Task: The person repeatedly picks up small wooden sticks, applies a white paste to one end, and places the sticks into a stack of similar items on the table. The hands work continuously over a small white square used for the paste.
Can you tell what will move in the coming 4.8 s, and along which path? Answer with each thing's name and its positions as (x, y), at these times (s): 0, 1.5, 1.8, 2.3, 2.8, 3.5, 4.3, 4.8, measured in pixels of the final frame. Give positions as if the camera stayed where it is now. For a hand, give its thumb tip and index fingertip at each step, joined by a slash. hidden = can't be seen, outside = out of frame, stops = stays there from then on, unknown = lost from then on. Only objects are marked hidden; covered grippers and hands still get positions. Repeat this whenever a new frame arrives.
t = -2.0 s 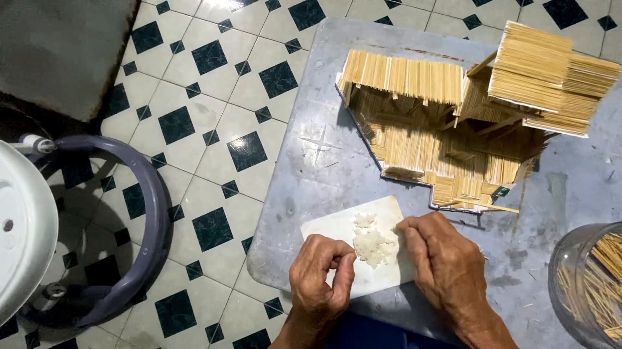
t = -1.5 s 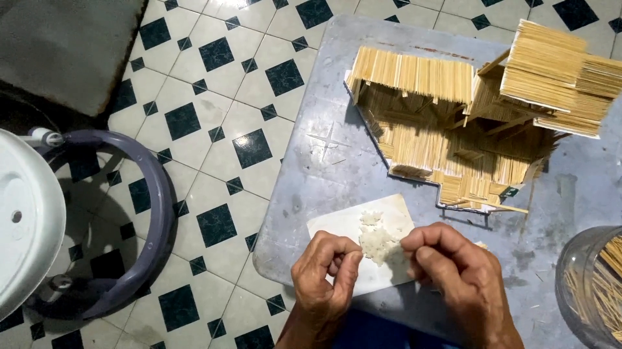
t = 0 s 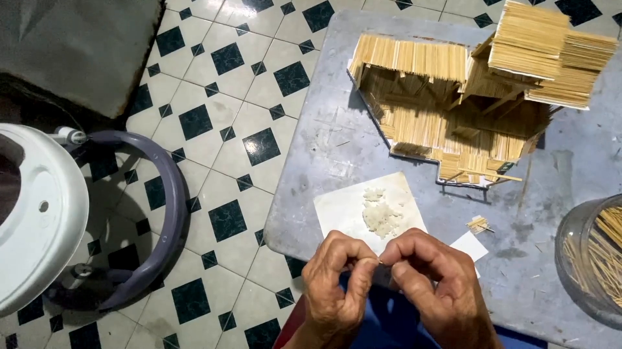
small wooden stick: (379, 262) (360, 244) hidden hidden hidden hidden hidden hidden
left hand: (368, 255)/(369, 263) (355, 239)/(355, 243) (342, 242)/(349, 237) (339, 243)/(344, 239) (337, 248)/(344, 241) (333, 247)/(340, 232) (332, 251)/(340, 237) (321, 261)/(338, 236)
right hand: (399, 267)/(389, 268) (386, 277)/(364, 239) (389, 279)/(364, 241) (374, 286)/(360, 240) (375, 281)/(357, 243) (366, 274)/(349, 246) (371, 282)/(354, 259) (380, 276)/(363, 265)

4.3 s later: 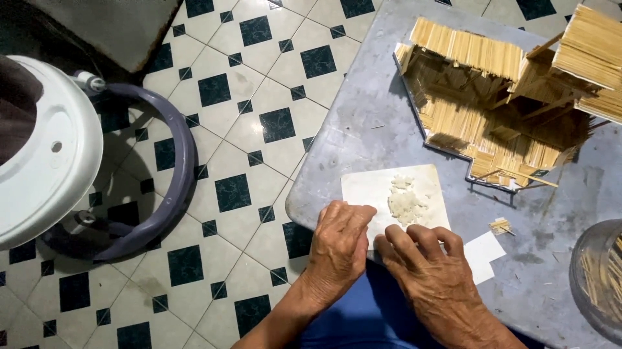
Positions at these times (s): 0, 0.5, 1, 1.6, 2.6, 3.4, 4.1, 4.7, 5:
left hand: (360, 227)/(373, 214) (347, 236)/(370, 213) (347, 233)/(370, 211) (345, 229)/(367, 214) (345, 232)/(369, 213) (349, 230)/(370, 210) (345, 235)/(371, 212) stops
right hand: (393, 263)/(381, 238) (403, 259)/(389, 244) (392, 256)/(378, 234) (406, 258)/(384, 250) (400, 250)/(395, 240) (382, 257)/(371, 236) (410, 255)/(381, 242) (426, 277)/(387, 255) (401, 258)/(377, 239)

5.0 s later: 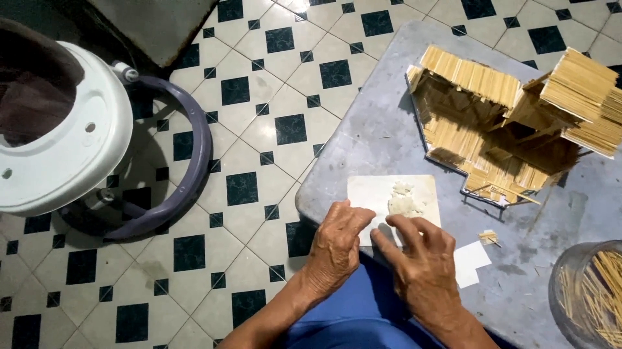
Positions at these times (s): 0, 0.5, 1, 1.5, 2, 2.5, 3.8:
small wooden stick: hidden hidden hidden (421, 226) (430, 223) (454, 196) hidden
left hand: (349, 230)/(373, 213) (349, 230)/(374, 208) (375, 226)/(383, 216) (434, 228)/(428, 219) (442, 220)/(438, 213) (448, 196)/(449, 194) (440, 118)/(439, 124)
right hand: (394, 253)/(375, 233) (415, 267)/(398, 249) (427, 272)/(407, 241) (441, 273)/(421, 233) (443, 268)/(427, 229) (449, 254)/(438, 219) (438, 244)/(422, 237)

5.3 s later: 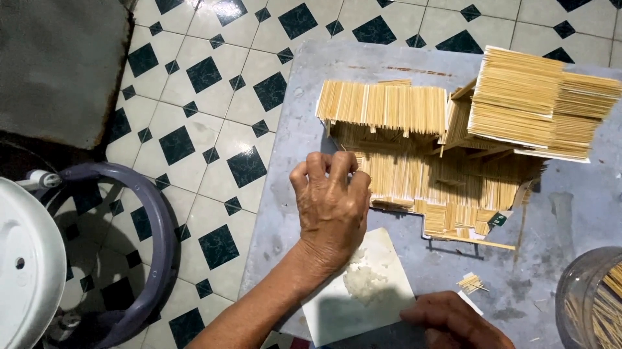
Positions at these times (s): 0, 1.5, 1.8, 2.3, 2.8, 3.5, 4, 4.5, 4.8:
left hand: (358, 185)/(358, 184) (356, 181)/(356, 192) (359, 180)/(356, 189) (358, 183)/(357, 185) (347, 185)/(345, 186) (340, 217)/(351, 199) (339, 212)/(347, 208) (334, 213)/(356, 194) (348, 213)/(357, 196)
right hand: (425, 330)/(403, 320) (412, 249)/(432, 192) (399, 231)/(396, 154) (401, 232)/(373, 160) (394, 220)/(354, 154) (388, 213)/(363, 148) (377, 215)/(356, 146) (417, 223)/(396, 154) (429, 241)/(408, 169)

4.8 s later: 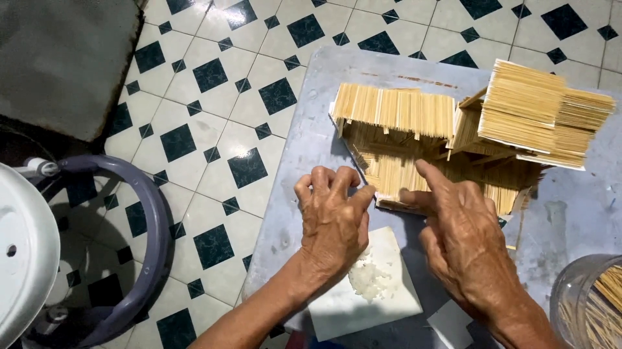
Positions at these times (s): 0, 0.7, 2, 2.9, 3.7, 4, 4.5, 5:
left hand: (359, 208)/(370, 191) (360, 213)/(372, 193) (353, 210)/(368, 191) (352, 221)/(367, 193) (353, 215)/(372, 193) (357, 221)/(373, 193) (355, 203)/(374, 189) (358, 215)/(374, 198)
right hand: (437, 236)/(422, 165) (411, 213)/(380, 147) (428, 205)/(402, 146) (390, 198)/(360, 149) (411, 203)/(382, 150) (437, 215)/(404, 150) (460, 251)/(426, 174) (453, 272)/(424, 213)

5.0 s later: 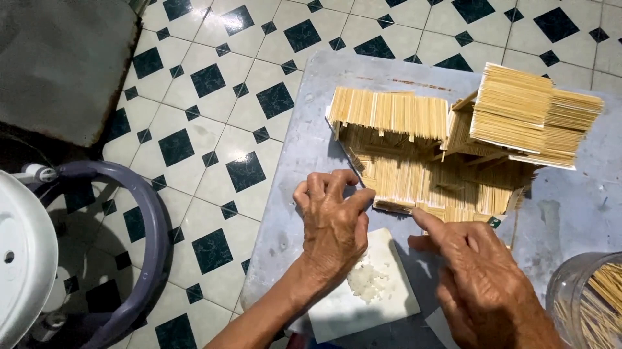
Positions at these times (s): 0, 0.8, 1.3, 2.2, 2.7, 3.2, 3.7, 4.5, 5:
left hand: (355, 216)/(371, 199) (346, 219)/(349, 165) (347, 220)/(353, 169) (356, 215)/(344, 164) (355, 217)/(347, 170) (360, 223)/(348, 175) (362, 227)/(345, 176) stops
right hand: (449, 270)/(419, 212) (460, 296)/(434, 229) (465, 291)/(435, 234) (470, 306)/(441, 243) (467, 306)/(439, 247) (460, 279)/(445, 225) (411, 212)/(379, 146) (391, 207)/(355, 155) (397, 203)/(373, 148)

